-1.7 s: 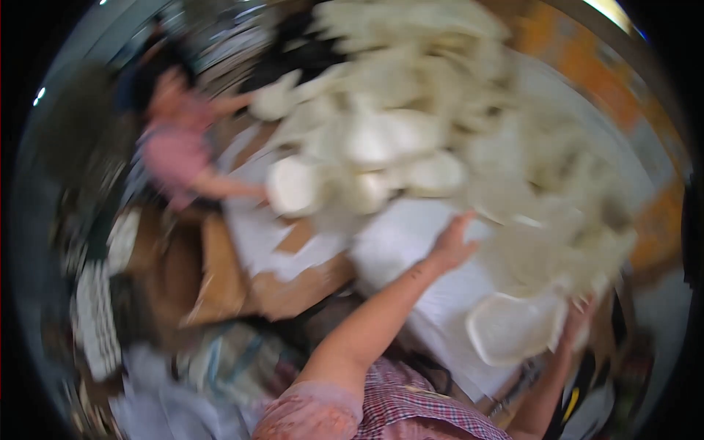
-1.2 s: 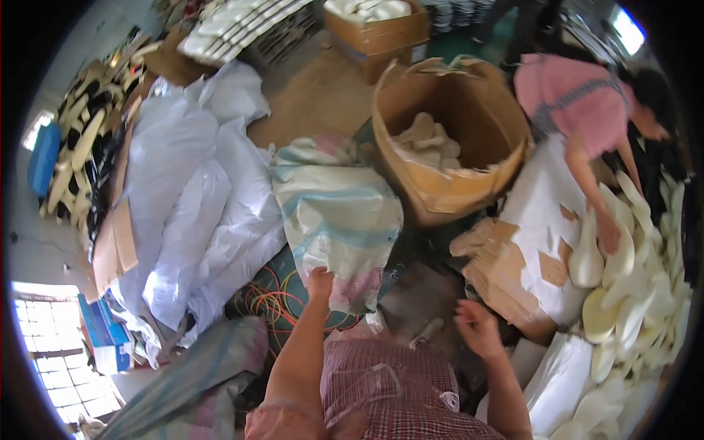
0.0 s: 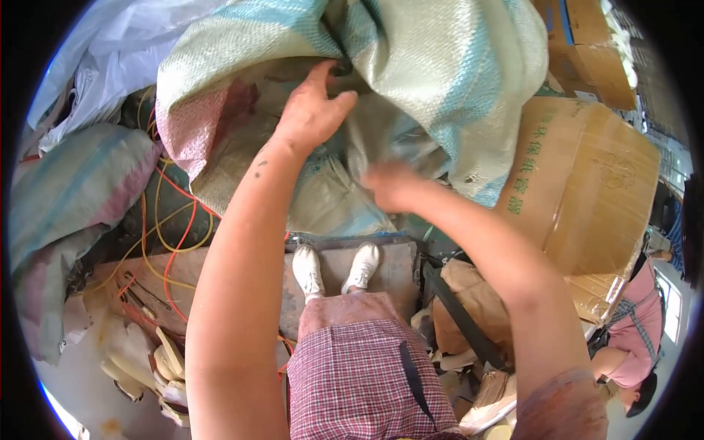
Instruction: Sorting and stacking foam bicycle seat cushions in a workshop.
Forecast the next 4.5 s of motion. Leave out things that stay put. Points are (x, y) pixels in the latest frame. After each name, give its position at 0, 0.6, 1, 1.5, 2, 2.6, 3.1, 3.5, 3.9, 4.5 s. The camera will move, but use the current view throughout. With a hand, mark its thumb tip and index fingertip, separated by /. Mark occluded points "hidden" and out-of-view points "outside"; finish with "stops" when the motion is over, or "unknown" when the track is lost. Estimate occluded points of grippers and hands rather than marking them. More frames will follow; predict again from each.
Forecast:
striped woven sack: (363, 99) (351, 173) (372, 138) (352, 156) (361, 150) (392, 139) (392, 139) hidden hidden hidden
stack of foam seat cushions: hidden hidden hidden hidden hidden (346, 176) hidden hidden outside outside
stack of foam seat cushions: hidden hidden hidden hidden hidden hidden (619, 355) outside outside outside
left hand: (357, 99)/(330, 66) (298, 274)/(304, 265) (361, 187)/(357, 183) (332, 175)/(324, 165) (336, 197)/(327, 166) (328, 197)/(316, 172) outside/(612, 427) unknown
right hand: (392, 195)/(376, 174) (384, 280)/(386, 282) (406, 133)/(406, 134) (347, 150)/(355, 128) (350, 152)/(349, 135) (370, 183)/(377, 148) (559, 434)/(613, 387) outside outside outside

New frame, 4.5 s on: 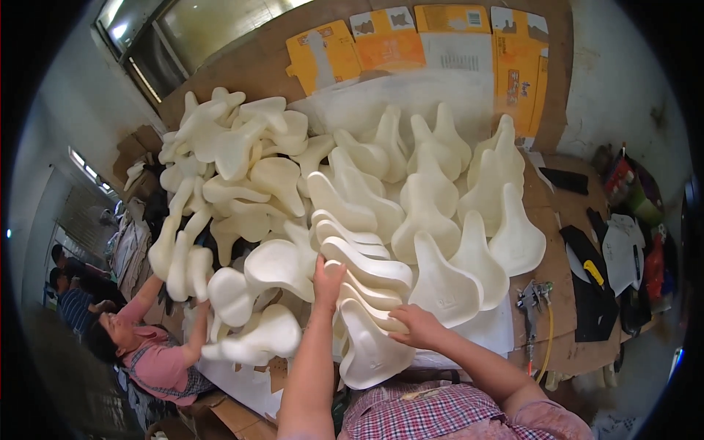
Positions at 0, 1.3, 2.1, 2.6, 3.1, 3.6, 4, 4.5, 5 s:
metal spray gun: (530, 306) (502, 383) (479, 418) (468, 431) (457, 433) (438, 419) (432, 411) (421, 418) (400, 399)
stack of foam seat cushions: (357, 251) (323, 240) stops
stack of foam seat cushions: (372, 335) (371, 307) (365, 294) (372, 320) (369, 328) hidden hidden hidden hidden
foam seat cushion: hidden hidden hidden hidden (363, 272) (369, 294) (189, 230) hidden hidden
foam seat cushion: hidden hidden hidden hidden hidden hidden (358, 282) (366, 273) (128, 177)
left hand: (341, 265)/(323, 250) (358, 343)/(353, 321) (338, 301)/(339, 290) (355, 350)/(344, 328) (339, 344)/(335, 327) (349, 322)/(337, 302) (263, 292)/(265, 274) (354, 282)/(354, 268) (321, 278)/(312, 259)
right hand: (397, 332)/(396, 313) (497, 409)/(505, 364) (475, 434)/(483, 398) outside/(464, 412) outside/(461, 417) (426, 438)/(439, 404) (421, 428)/(434, 395) (415, 430)/(427, 403) (396, 413)/(407, 382)

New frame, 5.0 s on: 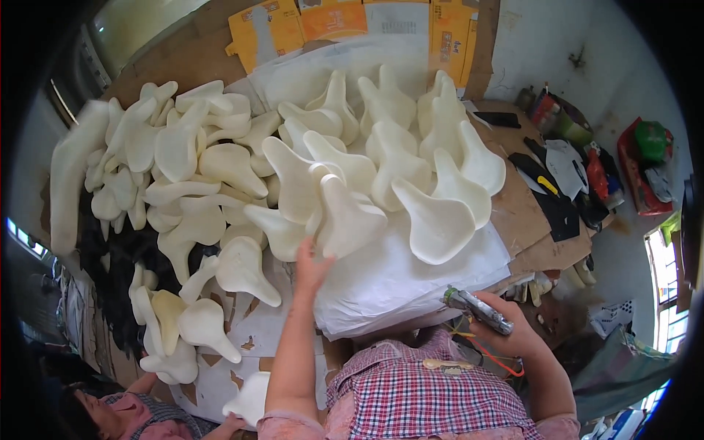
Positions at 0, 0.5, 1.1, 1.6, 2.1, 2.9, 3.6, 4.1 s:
metal spray gun: (479, 311) (498, 296) (482, 264) (442, 253) (449, 230) (442, 216) (417, 160) (411, 164)
foam seat cushion: hidden (294, 182) (291, 187) (289, 190) (299, 187) (267, 156) hidden hidden
foam seat cushion: (349, 222) (355, 211) (147, 169) hidden hidden hidden hidden hidden
foam seat cushion: hidden hidden (332, 204) (112, 182) hidden hidden hidden hidden
foam seat cushion: (347, 167) (347, 167) (347, 167) (347, 167) (347, 167) (347, 167) (213, 133) hidden
foam seat cushion: hidden hidden hidden hidden hidden hidden (312, 151) (301, 133)
left hand: (314, 249)/(299, 231) (309, 223)/(311, 214) (306, 223)/(305, 213) (273, 211)/(261, 205) (280, 214)/(264, 200) (271, 187)/(266, 182) (252, 161)/(252, 159) (287, 172)/(280, 171)
right hand: (476, 330)/(474, 295) (492, 320)/(495, 281) (481, 290)/(475, 253) (445, 274)/(438, 239) (447, 260)/(443, 215) (439, 238)/(437, 206) (410, 184)/(409, 155) (407, 181)/(407, 158)

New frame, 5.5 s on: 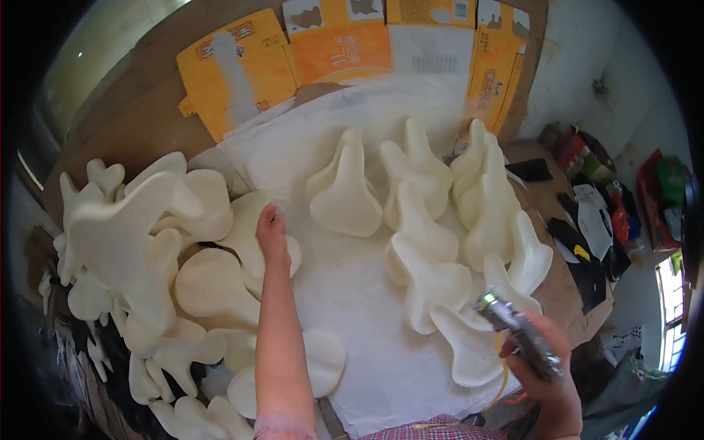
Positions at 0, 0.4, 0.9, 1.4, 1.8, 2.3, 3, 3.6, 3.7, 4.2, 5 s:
metal spray gun: (520, 333) (535, 308) (529, 289) (523, 346) (565, 423) outside (633, 395) (618, 346) (618, 353) (598, 342) (619, 262)
foam seat cushion: (471, 350) (471, 350) (471, 350) (471, 350) (471, 350) (492, 357) (542, 344) outside outside outside hidden
foam seat cushion: (435, 286) (435, 286) (435, 286) (435, 286) (435, 286) (435, 286) (435, 286) (435, 286) (435, 286) (329, 335) (411, 260)
foam seat cushion: (121, 236) (122, 321) hidden hidden hidden hidden hidden hidden hidden hidden hidden
foam seat cushion: (347, 196) (341, 197) (355, 184) (193, 204) hidden hidden hidden hidden hidden hidden hidden
left hand: (279, 217)/(271, 206) (303, 221)/(298, 206) (310, 194)/(307, 179) (162, 248)/(149, 239) (265, 345)/(260, 332) (458, 357)/(447, 339) (475, 323)/(466, 308) (323, 344)/(306, 330) (373, 313)/(352, 301) (312, 346)/(300, 338) (389, 291)/(372, 276)
right hand: (506, 362)/(520, 314) (520, 347)/(533, 294) (515, 318)/(523, 274) (512, 372)/(519, 333) outside/(564, 412) outside/(594, 435) (624, 413)/(631, 385) (609, 371)/(610, 337) (612, 373)/(614, 338) (594, 365)/(591, 333) (618, 288)/(607, 250)

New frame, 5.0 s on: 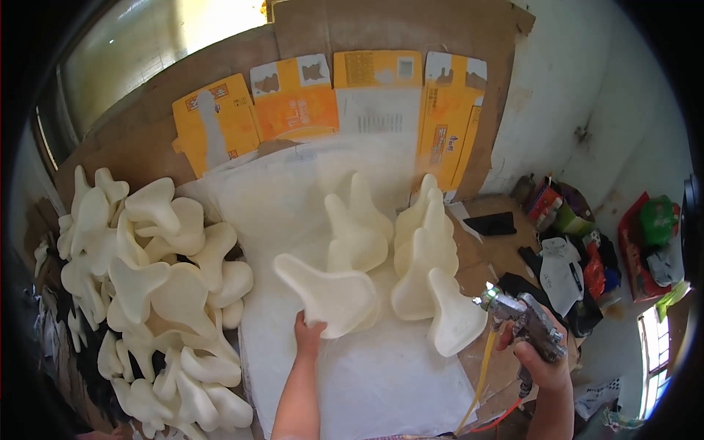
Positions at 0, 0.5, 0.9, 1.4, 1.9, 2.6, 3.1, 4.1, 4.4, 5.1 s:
metal spray gun: (525, 322) (502, 316) (466, 342) (432, 351) (375, 388) (457, 411) (549, 412) (544, 365) (544, 340) (545, 342)
foam seat cushion: (456, 319) (456, 319) (456, 319) (456, 319) (456, 319) (456, 319) (450, 314) (417, 303) hidden hidden
foam seat cushion: (333, 299) (319, 242) (334, 241) (315, 263) hidden hidden hidden hidden hidden hidden
foam seat cushion: hidden hidden hidden hidden hidden hidden hidden (454, 263) (454, 263) (428, 250)
left hand: (320, 325)/(308, 309) (314, 275)/(303, 261) (324, 261)/(317, 250) (315, 291)/(306, 281) outside (304, 397)/(298, 389) (431, 332)/(419, 314) (379, 321)/(373, 309) (164, 370)/(154, 371) (353, 276)/(344, 265)
right hand: (514, 352)/(513, 307) (492, 337)/(492, 305) (451, 355)/(452, 333) (417, 370)/(413, 347) (377, 419)/(355, 401) outside/(457, 417) (550, 436)/(555, 411) (541, 385)/(539, 361) (544, 363)/(542, 331) (551, 343)/(551, 319)

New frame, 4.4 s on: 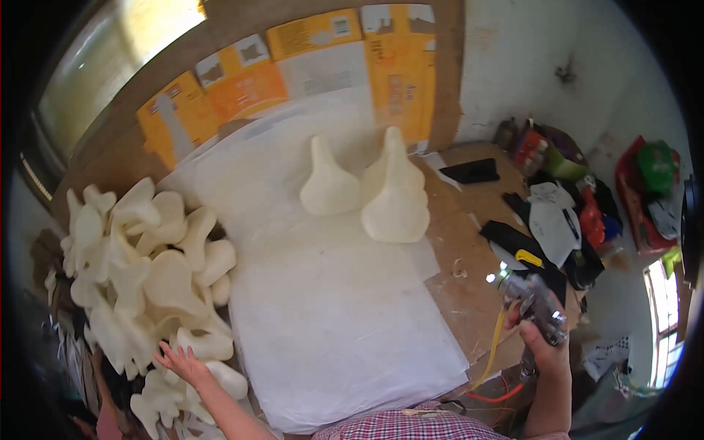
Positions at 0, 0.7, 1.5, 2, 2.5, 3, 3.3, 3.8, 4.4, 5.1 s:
metal spray gun: (532, 302) (536, 305) (544, 260) (533, 281) (467, 280) (462, 283) (442, 270) hidden hidden hidden
foam seat cushion: (395, 209) (378, 204) (421, 198) (422, 161) (282, 221) (249, 264) (252, 356) outside outside outside
foam seat cushion: (328, 185) (328, 185) (328, 185) (328, 185) (328, 185) (328, 185) (328, 185) (318, 385) hidden hidden
left hand: (166, 341)/(161, 345) (339, 237)/(331, 227) (374, 237)/(369, 226) (399, 183)/(394, 174) (250, 269)/(241, 247) (259, 316)/(259, 301) (276, 381)/(278, 359) outside outside (217, 414)/(228, 404)
right hand: (521, 330)/(524, 292) (533, 307)/(537, 279) (537, 257)/(540, 233) (524, 268)/(527, 254) (465, 273)/(466, 246) (447, 269)/(448, 241) (382, 192)/(386, 172) (363, 338)/(354, 328) (243, 318)/(249, 317) (283, 386)/(284, 388)

